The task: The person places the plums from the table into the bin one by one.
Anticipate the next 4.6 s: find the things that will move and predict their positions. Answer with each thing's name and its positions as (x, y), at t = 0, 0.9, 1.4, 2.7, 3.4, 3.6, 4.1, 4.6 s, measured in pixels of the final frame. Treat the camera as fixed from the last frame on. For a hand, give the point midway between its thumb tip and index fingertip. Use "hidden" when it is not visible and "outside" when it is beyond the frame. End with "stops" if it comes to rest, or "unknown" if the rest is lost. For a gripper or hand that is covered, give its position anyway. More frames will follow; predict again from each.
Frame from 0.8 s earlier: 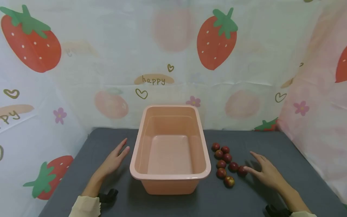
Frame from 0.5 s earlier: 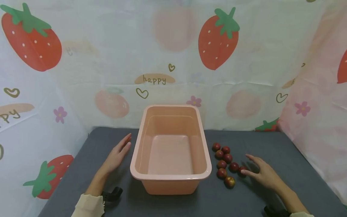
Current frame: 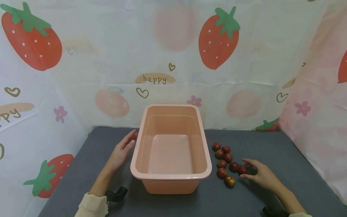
dark red plum: (243, 171) (243, 171) (244, 171) (246, 143) (232, 120) (229, 117) (217, 109) (203, 104)
right hand: (234, 163) (235, 166) (236, 167) (238, 141) (225, 119) (222, 116) (211, 110) (197, 105)

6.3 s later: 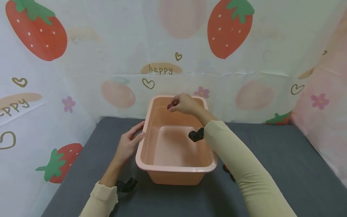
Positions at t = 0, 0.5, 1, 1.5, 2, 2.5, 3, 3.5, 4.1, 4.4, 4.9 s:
dark red plum: (171, 107) (169, 110) (171, 113) (171, 115) (169, 131) stops
right hand: (167, 109) (165, 113) (167, 116) (168, 117) (168, 114) (171, 106) (193, 106) (219, 125) (230, 150) (230, 160) (230, 168)

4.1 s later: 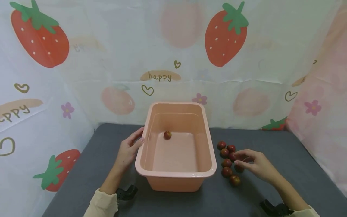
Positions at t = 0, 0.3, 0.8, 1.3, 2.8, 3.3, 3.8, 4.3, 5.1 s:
yellow-red plum: (235, 180) (235, 180) (235, 180) (234, 181) (239, 175) (240, 163) (242, 157) (242, 155) (243, 148)
right hand: (228, 155) (228, 165) (228, 173) (227, 174) (232, 168) (234, 157) (235, 151) (235, 149) (236, 144)

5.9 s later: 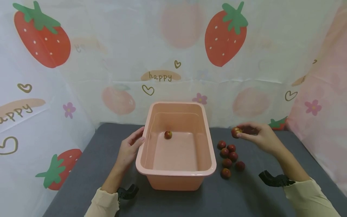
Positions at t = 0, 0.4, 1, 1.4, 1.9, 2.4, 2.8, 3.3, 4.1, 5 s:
yellow-red plum: (236, 133) (230, 124) (221, 114) (214, 112) (205, 107) (192, 105) (181, 106) (175, 113) (176, 118) (175, 131)
right hand: (231, 129) (224, 122) (216, 114) (209, 110) (200, 106) (188, 104) (178, 106) (171, 113) (172, 118) (174, 119)

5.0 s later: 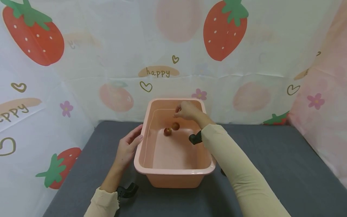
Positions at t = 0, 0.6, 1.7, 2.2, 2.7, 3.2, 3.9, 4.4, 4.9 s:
right hand: (173, 116) (175, 109) (211, 118) (226, 137) (232, 150) (231, 156) (231, 157) (233, 157) (235, 156)

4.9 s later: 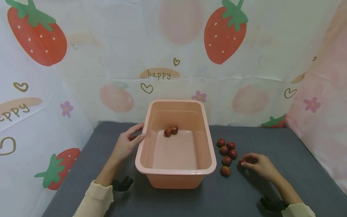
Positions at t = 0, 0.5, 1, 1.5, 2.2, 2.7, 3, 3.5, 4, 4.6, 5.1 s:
dark red plum: (243, 163) (248, 157) (253, 148) (248, 137) (234, 124) (222, 115) (217, 112) (207, 108) (197, 104) (183, 102) (173, 106)
right hand: (234, 157) (239, 152) (245, 143) (241, 133) (228, 120) (217, 113) (211, 110) (201, 107) (191, 103) (178, 102) (168, 106)

